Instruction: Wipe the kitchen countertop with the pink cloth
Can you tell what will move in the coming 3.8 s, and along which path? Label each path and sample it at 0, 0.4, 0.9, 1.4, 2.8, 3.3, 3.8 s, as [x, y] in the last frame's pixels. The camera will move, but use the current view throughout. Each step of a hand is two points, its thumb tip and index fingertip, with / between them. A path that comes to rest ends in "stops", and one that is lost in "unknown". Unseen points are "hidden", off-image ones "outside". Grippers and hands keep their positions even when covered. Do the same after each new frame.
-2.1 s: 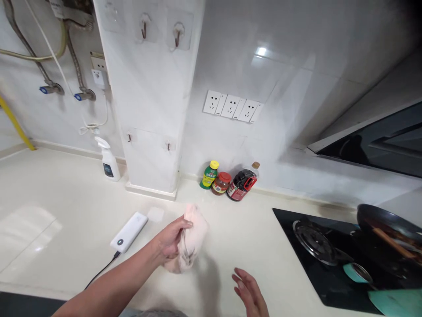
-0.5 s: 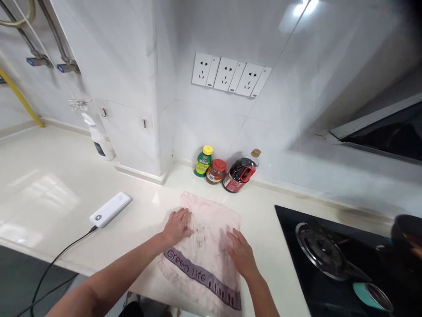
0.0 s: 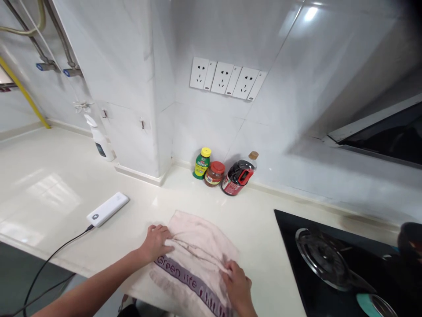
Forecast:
pink cloth: [196, 262] [217, 209] [198, 245] [194, 246] hidden [250, 203] [267, 264]
left hand: [173, 245]/[171, 239] [182, 197]/[183, 194] [181, 215]/[184, 216] [194, 226]/[197, 222] [181, 214]/[180, 206] stops
right hand: [226, 269]/[225, 266] [249, 229]/[248, 227] [220, 252]/[217, 254] [203, 253]/[201, 244] unknown

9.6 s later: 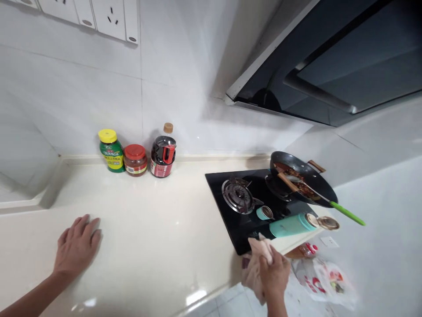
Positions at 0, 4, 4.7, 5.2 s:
pink cloth: [258, 267] hidden outside [145, 298]
left hand: [94, 232]/[96, 222] outside outside outside

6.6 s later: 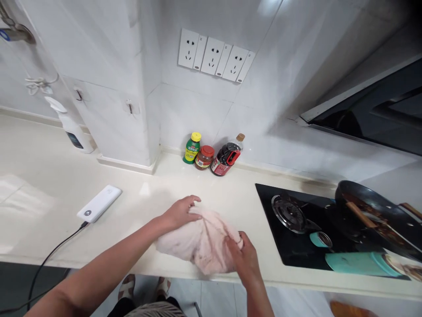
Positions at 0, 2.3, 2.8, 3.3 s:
pink cloth: [201, 240] [175, 199] [164, 202] [167, 219]
right hand: [228, 237]/[229, 240] [167, 185]/[169, 178] [148, 194]/[151, 184] [154, 217]/[157, 209]

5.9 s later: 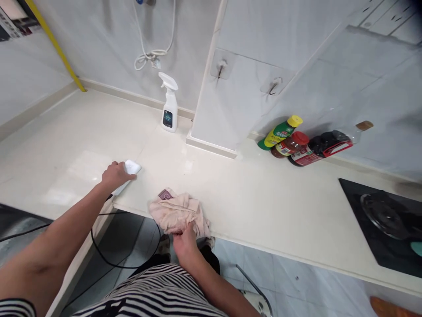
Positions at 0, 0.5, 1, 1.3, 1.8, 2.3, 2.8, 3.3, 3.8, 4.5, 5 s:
pink cloth: hidden hidden [261, 237] [194, 217] [174, 210] [252, 222] [218, 182] [183, 179] [237, 188] [167, 196] [239, 210]
left hand: [136, 176]/[125, 169] [182, 216]/[185, 204] [168, 202]/[170, 193] [166, 205]/[169, 193] [161, 208]/[164, 196] [177, 205]/[181, 195] [179, 205]/[182, 193] [178, 205]/[182, 190] [176, 208]/[178, 195] [172, 212]/[166, 193] [171, 216]/[175, 207]

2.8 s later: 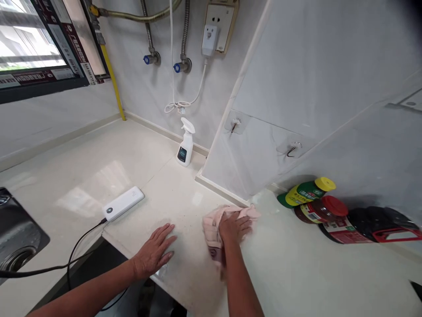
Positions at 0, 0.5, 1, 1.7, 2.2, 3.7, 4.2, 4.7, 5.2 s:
pink cloth: [224, 233] [185, 219] [247, 250] [161, 236] [243, 286] [188, 227] [179, 226] [178, 203] [150, 245]
left hand: [170, 253]/[177, 239] [170, 252]/[177, 235] [166, 255]/[172, 240] [159, 261]/[159, 234] [158, 265]/[165, 254] [168, 223]/[173, 216] [160, 250]/[165, 238] [131, 237]/[137, 229] [121, 245]/[128, 239]
right hand: [228, 213]/[240, 213] [177, 203]/[182, 191] [249, 237]/[252, 227] [150, 243]/[151, 223] [227, 266]/[233, 258] [205, 235]/[201, 223] [182, 239]/[182, 231] [170, 202]/[181, 193] [124, 266]/[130, 244]

